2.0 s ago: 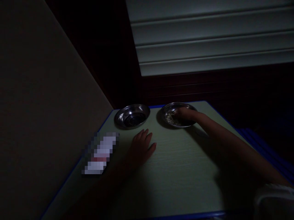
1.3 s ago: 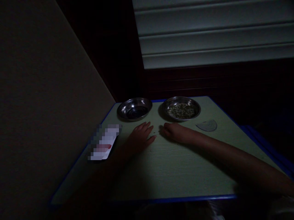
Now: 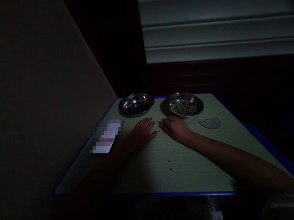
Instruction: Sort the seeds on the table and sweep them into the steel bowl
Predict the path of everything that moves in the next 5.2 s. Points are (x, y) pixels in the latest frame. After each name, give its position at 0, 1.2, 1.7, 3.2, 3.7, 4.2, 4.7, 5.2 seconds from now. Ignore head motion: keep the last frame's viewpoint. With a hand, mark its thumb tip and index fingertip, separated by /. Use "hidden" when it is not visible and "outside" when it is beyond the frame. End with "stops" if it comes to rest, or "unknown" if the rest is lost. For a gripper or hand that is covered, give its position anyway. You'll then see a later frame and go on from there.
right hand: (161, 126)/(164, 126) (161, 123)/(163, 127) (163, 124)/(159, 124) (168, 126)/(158, 120) (167, 125)/(165, 126) (171, 125)/(166, 125) (169, 125)/(166, 123) (172, 124)/(165, 122)

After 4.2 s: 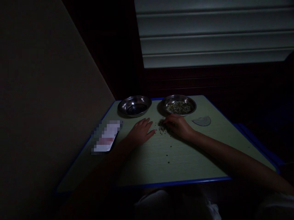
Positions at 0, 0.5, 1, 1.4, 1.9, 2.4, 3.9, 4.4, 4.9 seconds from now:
clear plastic protractor: (202, 121) (202, 121) (202, 121) (202, 121) (202, 121) hidden (187, 124) (188, 121) (186, 117)
left hand: (155, 131)/(152, 123) (155, 131)/(152, 122) (154, 131)/(152, 122) (154, 131)/(152, 122) (154, 131)/(152, 122) (155, 130)/(152, 120) (149, 127)/(149, 129) stops
right hand: (168, 123)/(163, 124) (166, 123)/(163, 122) (169, 123)/(162, 121) (169, 123)/(165, 123) (172, 120)/(167, 120) (188, 122)/(183, 123) (196, 131)/(188, 125) (196, 126)/(193, 125) (194, 120)/(187, 119)

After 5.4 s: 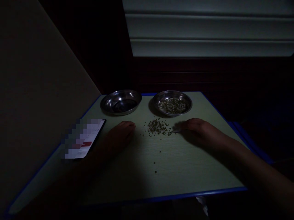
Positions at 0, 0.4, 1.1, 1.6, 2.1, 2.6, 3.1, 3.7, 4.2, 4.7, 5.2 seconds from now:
clear plastic protractor: (178, 130) (175, 131) (173, 130) (174, 129) (174, 131) (177, 133) (185, 126) (186, 129) (183, 126) (179, 127) (176, 125)
left hand: (133, 130)/(136, 129) (134, 132)/(136, 128) (134, 131)/(136, 128) (134, 132)/(136, 128) (134, 132)/(136, 128) (134, 132)/(136, 129) (134, 132)/(136, 128) (134, 131)/(136, 128) (133, 131)/(135, 125) (135, 172)/(137, 153) (133, 174)/(134, 158)
right hand: (190, 133)/(176, 129) (182, 135)/(173, 132) (181, 133)/(173, 129) (181, 132)/(173, 129) (183, 134)/(174, 131) (184, 135)/(176, 132) (197, 135)/(190, 132) (190, 138)/(189, 138) (192, 133)/(185, 128) (189, 132)/(181, 126) (184, 130)/(177, 125)

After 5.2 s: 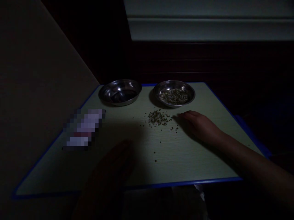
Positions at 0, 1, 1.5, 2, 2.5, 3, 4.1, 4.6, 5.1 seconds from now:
clear plastic protractor: (176, 117) (173, 119) (182, 121) (179, 124) (175, 129) (178, 125) (188, 123) (182, 133) (185, 141)
right hand: (184, 122)/(177, 116) (181, 124)/(174, 119) (188, 127)/(177, 122) (187, 127)/(175, 124) (183, 129)/(172, 129) (187, 127)/(176, 124) (192, 130)/(182, 130) (190, 133)/(179, 136) (193, 140)/(184, 144)

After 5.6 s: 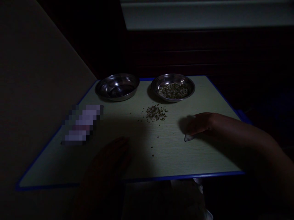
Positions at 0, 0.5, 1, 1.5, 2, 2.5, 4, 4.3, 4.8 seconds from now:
clear plastic protractor: (189, 136) (156, 127) (150, 135) (151, 140) (151, 142) (161, 145) (190, 119) (188, 117) (175, 122)
right hand: (194, 136)/(186, 139) (175, 131)/(160, 127) (158, 143)/(150, 139) (156, 149)/(147, 146) (155, 154)/(146, 151) (165, 159)/(155, 153) (199, 131)/(188, 130) (194, 132)/(184, 130) (185, 124)/(175, 125)

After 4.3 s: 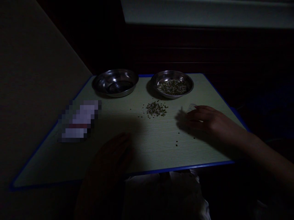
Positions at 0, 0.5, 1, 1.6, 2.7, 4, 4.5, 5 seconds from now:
clear plastic protractor: (187, 112) (175, 118) (177, 122) (184, 114) hidden (205, 123) (205, 125) (199, 110)
right hand: (193, 127)/(184, 125) (185, 119)/(175, 120) (184, 122)/(174, 124) (199, 122)/(188, 112) unknown

